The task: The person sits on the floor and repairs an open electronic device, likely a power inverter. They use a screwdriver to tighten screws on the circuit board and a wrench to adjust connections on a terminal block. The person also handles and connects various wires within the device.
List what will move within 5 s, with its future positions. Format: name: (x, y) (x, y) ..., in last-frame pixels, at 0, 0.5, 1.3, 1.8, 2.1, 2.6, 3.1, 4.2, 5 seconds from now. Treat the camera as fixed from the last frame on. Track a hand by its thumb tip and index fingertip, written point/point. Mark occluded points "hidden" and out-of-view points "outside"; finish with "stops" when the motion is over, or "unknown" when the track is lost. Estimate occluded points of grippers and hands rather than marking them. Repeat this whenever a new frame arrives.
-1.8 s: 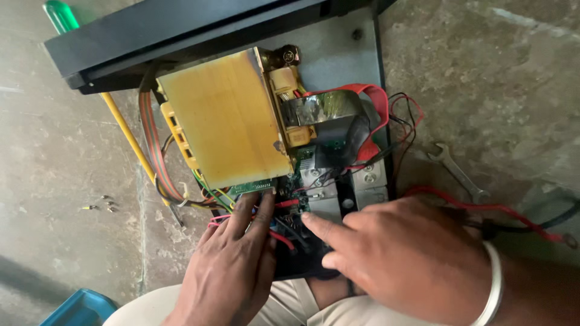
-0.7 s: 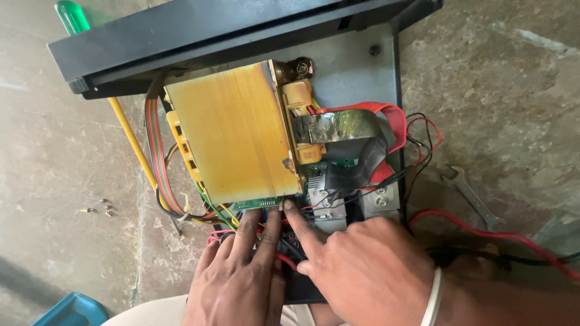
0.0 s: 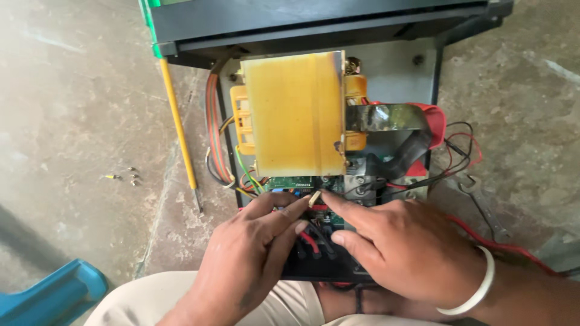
small white wire connector: (314, 198) (316, 208) (318, 204) (320, 207) (322, 203) (325, 198) (318, 189) stops
left hand: (297, 228)/(307, 200) (313, 222)/(304, 206) (317, 217)/(301, 207) (320, 220)/(301, 209) (322, 216)/(309, 201) (320, 209)/(316, 195) (319, 220)/(317, 196) (312, 228)/(308, 184) (312, 229)/(309, 180)
right hand: (339, 241)/(326, 195) (348, 248)/(318, 192) (346, 243)/(323, 192) (346, 242)/(327, 204) (349, 238)/(329, 201) (350, 246)/(334, 199) (346, 236)/(328, 186) (361, 231)/(328, 177) (359, 234)/(324, 175)

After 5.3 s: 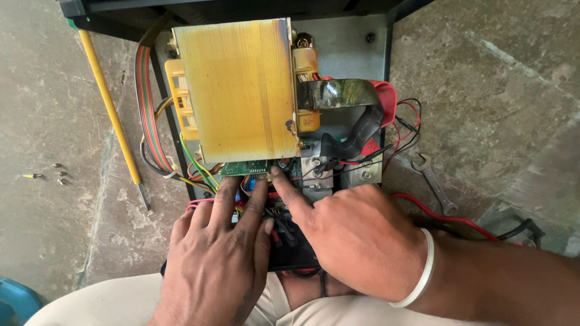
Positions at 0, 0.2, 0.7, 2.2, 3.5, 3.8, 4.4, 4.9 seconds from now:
small white wire connector: (269, 177) (269, 177) (284, 192) (264, 187) (278, 189) (270, 191) (281, 196) (283, 190)
left hand: (266, 227)/(260, 174) (265, 226)/(261, 173) (253, 234)/(274, 193) (261, 196)/(258, 190) (266, 199)/(268, 194) (262, 197)/(261, 193) (259, 208)/(265, 200) (262, 209)/(260, 197)
right hand: (316, 226)/(277, 165) (317, 228)/(278, 166) (296, 213)/(291, 174) (269, 199)/(259, 184) (288, 193)/(278, 176) (280, 200)/(266, 185) (293, 190)/(293, 187) (303, 185)/(298, 178)

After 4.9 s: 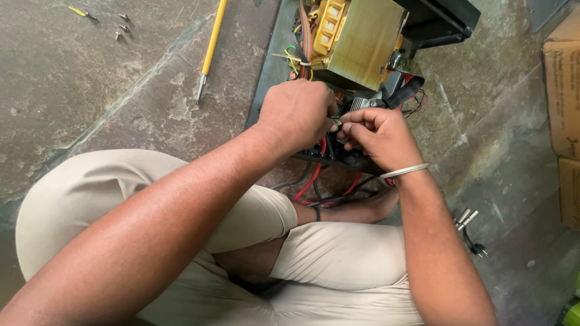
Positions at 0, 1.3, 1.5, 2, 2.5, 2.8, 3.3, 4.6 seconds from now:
left hand: (327, 126)/(326, 118) (332, 125)/(327, 118) (329, 125)/(322, 120) (329, 120)/(323, 118) (330, 119)/(317, 114) (328, 114)/(314, 112) (324, 116)/(316, 114) (325, 122)/(324, 114)
right hand: (348, 125)/(341, 123) (341, 116)/(339, 117) (343, 115)/(339, 118) (343, 121)/(338, 116) (342, 120)/(337, 114) (340, 118)/(333, 112) (340, 117)/(334, 109) (338, 122)/(339, 122)

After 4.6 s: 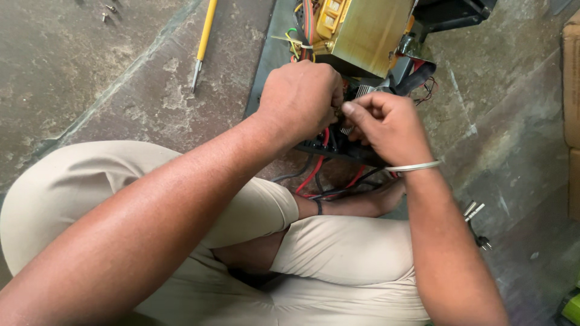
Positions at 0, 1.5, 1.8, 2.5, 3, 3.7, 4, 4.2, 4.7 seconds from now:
small white wire connector: (339, 109) (342, 95) stops
left hand: (329, 112)/(329, 103) (325, 105)/(322, 97) (329, 102)/(323, 100) (325, 97)/(323, 99) (320, 97)/(326, 95) (334, 99)/(322, 97) (334, 101)/(324, 95) (333, 94)/(326, 94) (325, 94)/(325, 93)
right hand: (343, 112)/(344, 112) (348, 102)/(344, 97) (347, 100)/(344, 96) (350, 101)/(345, 92) stops

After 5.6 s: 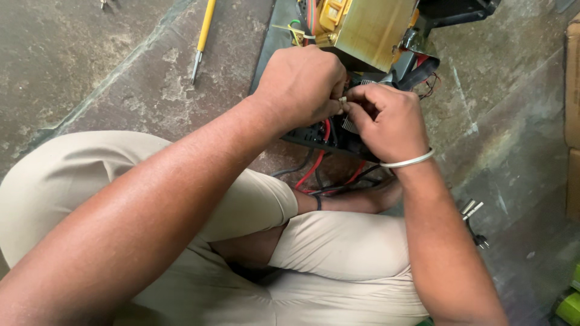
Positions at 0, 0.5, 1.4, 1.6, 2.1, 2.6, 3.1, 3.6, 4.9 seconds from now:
yellow screwdriver shaft: (206, 24) (206, 24) (206, 24) (206, 24) (206, 24) outside (245, 46) (236, 68) (231, 79)
left hand: (336, 109)/(325, 100) (332, 108)/(328, 98) (331, 102)/(330, 98) (335, 103)/(333, 99) (341, 107)/(345, 91) (349, 113)/(354, 99) (349, 122)/(356, 111) (349, 123)/(355, 113) (344, 123)/(347, 115)
right hand: (350, 105)/(351, 95) (352, 105)/(346, 108) (351, 103)/(354, 90) (354, 89)/(355, 84) outside outside outside outside/(203, 0) (183, 7)/outside

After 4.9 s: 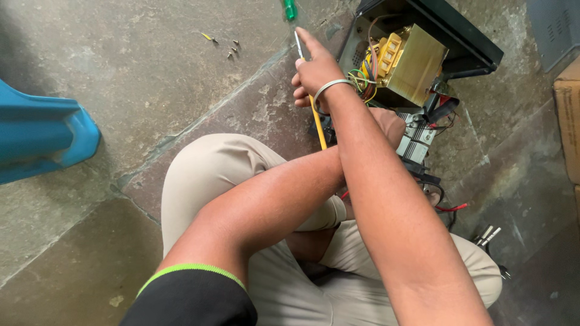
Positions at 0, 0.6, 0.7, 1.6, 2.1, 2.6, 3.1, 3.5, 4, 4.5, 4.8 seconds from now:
yellow screwdriver shaft: (314, 109) (575, 211) (493, 202) (395, 148) (397, 146) (397, 141) (395, 139) (392, 187) (402, 188) (391, 168) (390, 160)
small white wire connector: hidden hidden hidden (396, 117) (393, 114) (392, 111) (390, 107) (392, 111) (389, 113) (389, 107) (387, 106)
left hand: (396, 140)/(397, 135) (383, 127)/(385, 126) (389, 127)/(392, 124) (388, 119)/(386, 120) (383, 116)/(384, 117) (379, 114)/(378, 116) (382, 113)/(380, 112) (390, 121)/(385, 113) (383, 119)/(381, 103) (385, 110)/(383, 115) (385, 110)/(383, 113)
right hand: (301, 62)/(300, 31) outside/(578, 120) (503, 168)/(497, 145) (395, 156)/(401, 136) (396, 152)/(400, 141) (397, 146)/(396, 140) (396, 145)/(395, 133) (396, 158)/(401, 137) (405, 176)/(411, 154) (392, 172)/(402, 145) (387, 168)/(399, 143)

